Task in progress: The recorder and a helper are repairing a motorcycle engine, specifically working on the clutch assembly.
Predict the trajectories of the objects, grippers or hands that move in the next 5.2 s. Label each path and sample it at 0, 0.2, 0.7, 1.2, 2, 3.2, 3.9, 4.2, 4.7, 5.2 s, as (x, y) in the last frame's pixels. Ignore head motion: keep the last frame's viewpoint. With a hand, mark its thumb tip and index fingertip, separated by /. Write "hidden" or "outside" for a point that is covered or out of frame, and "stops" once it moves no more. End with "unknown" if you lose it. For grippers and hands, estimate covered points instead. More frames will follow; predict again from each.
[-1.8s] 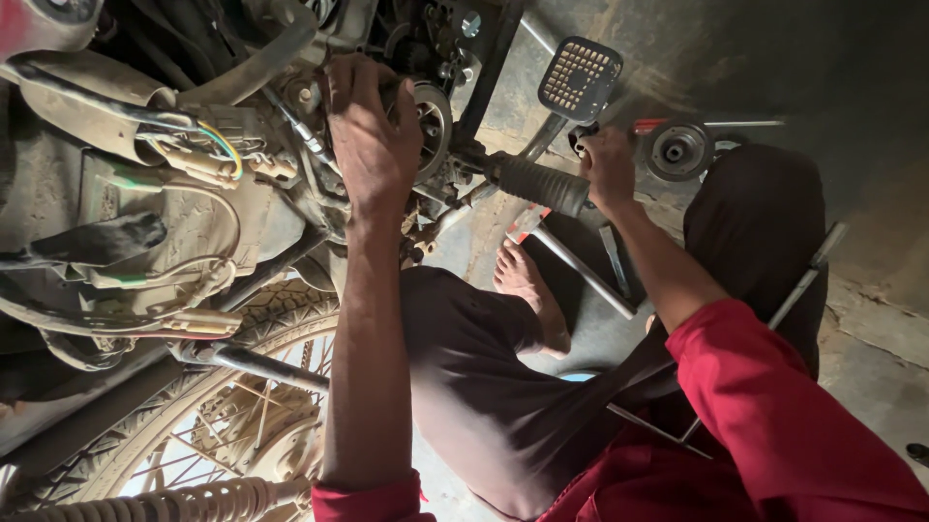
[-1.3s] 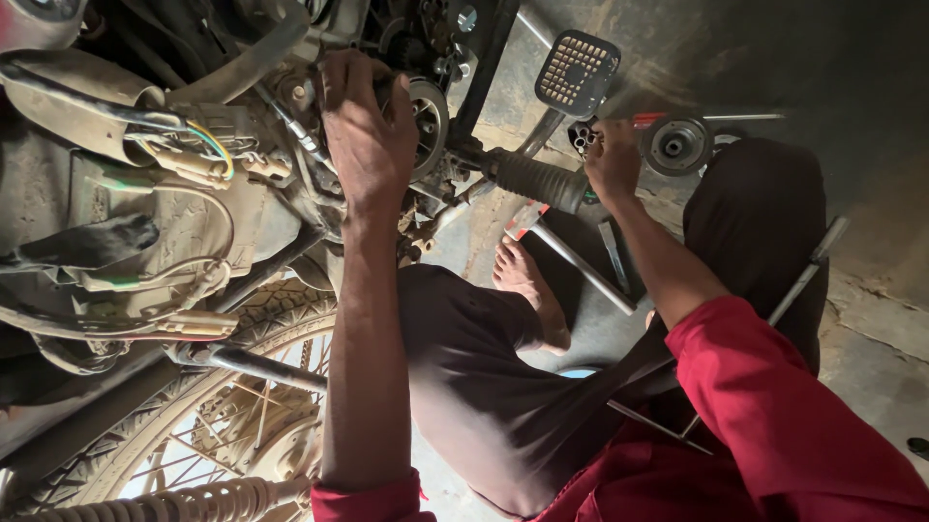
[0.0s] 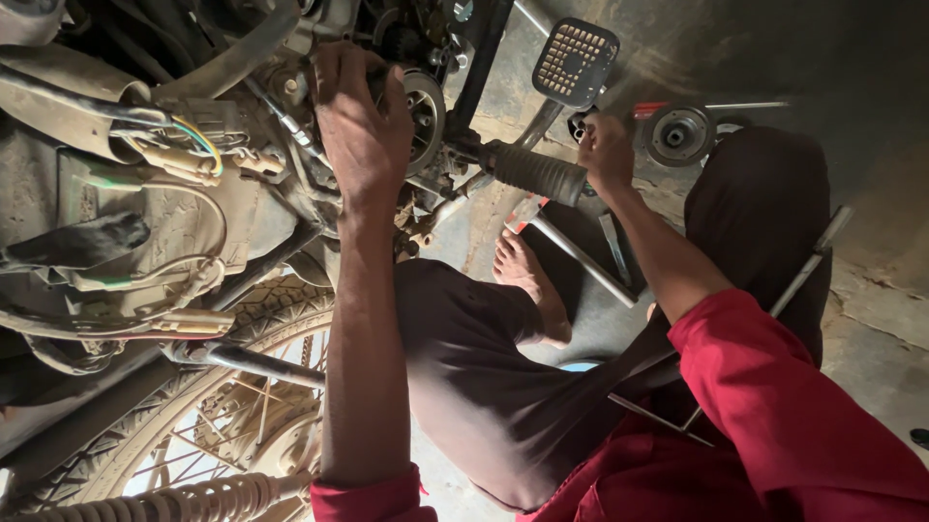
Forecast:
right hand: (585, 134)/(587, 121) (597, 128)/(600, 115) (598, 134)/(597, 118) (600, 133)/(598, 119) (602, 125)/(598, 115) (593, 134)/(600, 119) (594, 129)/(603, 113) (596, 129)/(603, 108) (586, 143)/(584, 126) (585, 142)/(583, 126)

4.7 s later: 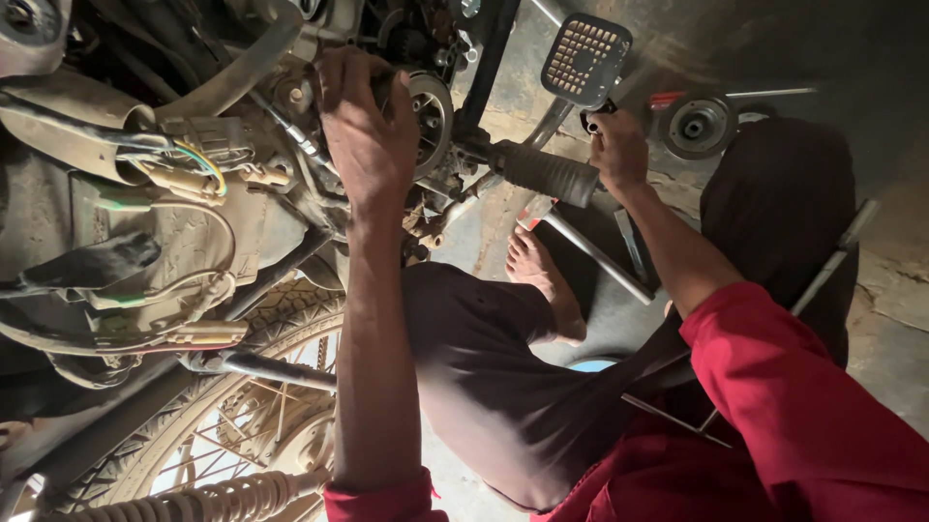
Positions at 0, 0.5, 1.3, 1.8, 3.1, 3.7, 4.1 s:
blue-grey steel chisel: (630, 245) (630, 245) (630, 245) (630, 245) (595, 201) (577, 193) hidden
left hand: (401, 78)/(384, 79) (400, 78)/(382, 76) (382, 74)/(353, 67) (380, 76)/(355, 68) (394, 98)/(377, 96) (391, 95)/(366, 84) (397, 103)/(371, 89)
right hand: (596, 136)/(593, 118) (595, 135)/(592, 119) (586, 125)/(587, 119) (623, 217)/(623, 208) (592, 225)/(578, 205) (591, 226)/(586, 217) (594, 178)/(595, 164)

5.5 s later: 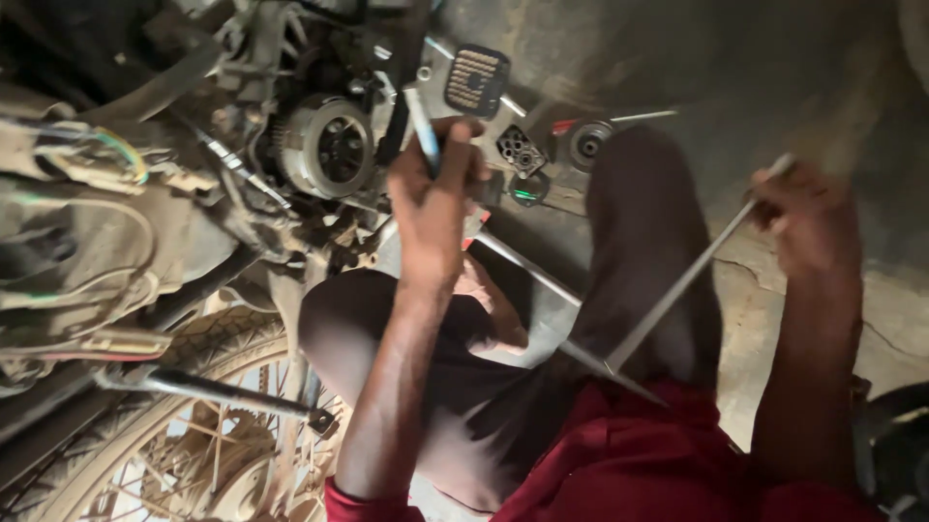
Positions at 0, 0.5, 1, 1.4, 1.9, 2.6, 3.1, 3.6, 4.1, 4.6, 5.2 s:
steel T-handle socket wrench: (694, 271) (724, 120) (719, 192) (684, 208) (684, 208) (684, 208) (684, 208) (684, 208) hidden hidden hidden
steel hammer with red-marked head: (515, 258) (515, 258) (515, 258) (515, 258) hidden hidden (653, 39) (586, 41) (477, 45) (480, 74) (461, 88)
blue-grey steel chisel: (431, 152) (419, 159) (424, 164) (414, 144) (433, 150) (394, 152) (401, 154) (399, 120) (357, 128) (366, 127) (377, 131)
left hand: (467, 131)/(481, 133) (447, 134)/(459, 138) (451, 141)/(464, 146) (442, 133)/(455, 137) (460, 135)/(468, 141) (415, 118)/(430, 133) (415, 126)/(404, 114) (451, 91)/(430, 78) (409, 74)/(381, 61) (427, 90)/(402, 83) (425, 94)/(409, 92)
right hand: (744, 188)/(744, 195) (756, 199)/(751, 198) (704, 257)/(700, 254) (644, 256)/(642, 259) (566, 225)/(570, 223) (546, 189)/(554, 178) (632, 91)/(643, 85) unknown

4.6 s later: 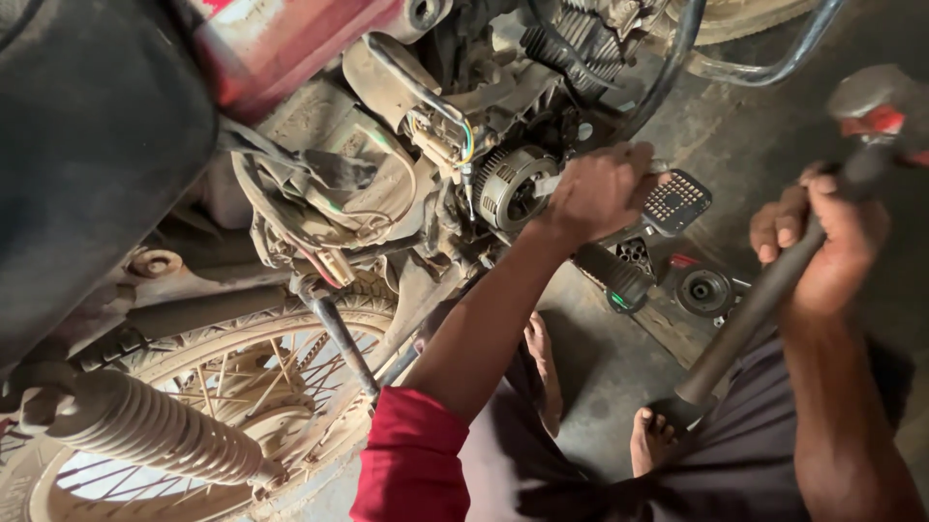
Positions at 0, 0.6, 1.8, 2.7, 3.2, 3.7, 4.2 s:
steel hammer with red-marked head: (820, 229) (786, 225) (820, 222) (785, 229) (772, 231) (718, 234) (678, 241)
blue-grey steel chisel: (595, 178) (588, 183) (597, 183) (594, 191) (592, 184) (593, 184) (562, 184)
left hand: (661, 181)/(640, 163) (642, 178)/(628, 168) (655, 180)/(650, 168) (641, 195)/(642, 188) (635, 178)/(637, 176) (637, 174)/(628, 169) (609, 173)/(606, 169)
right hand: (827, 189)/(807, 204) (791, 189)/(777, 201) (755, 214)/(767, 206) (768, 205)/(774, 203) (759, 207)/(765, 199) (707, 222)/(712, 212) (674, 230)/(679, 226)

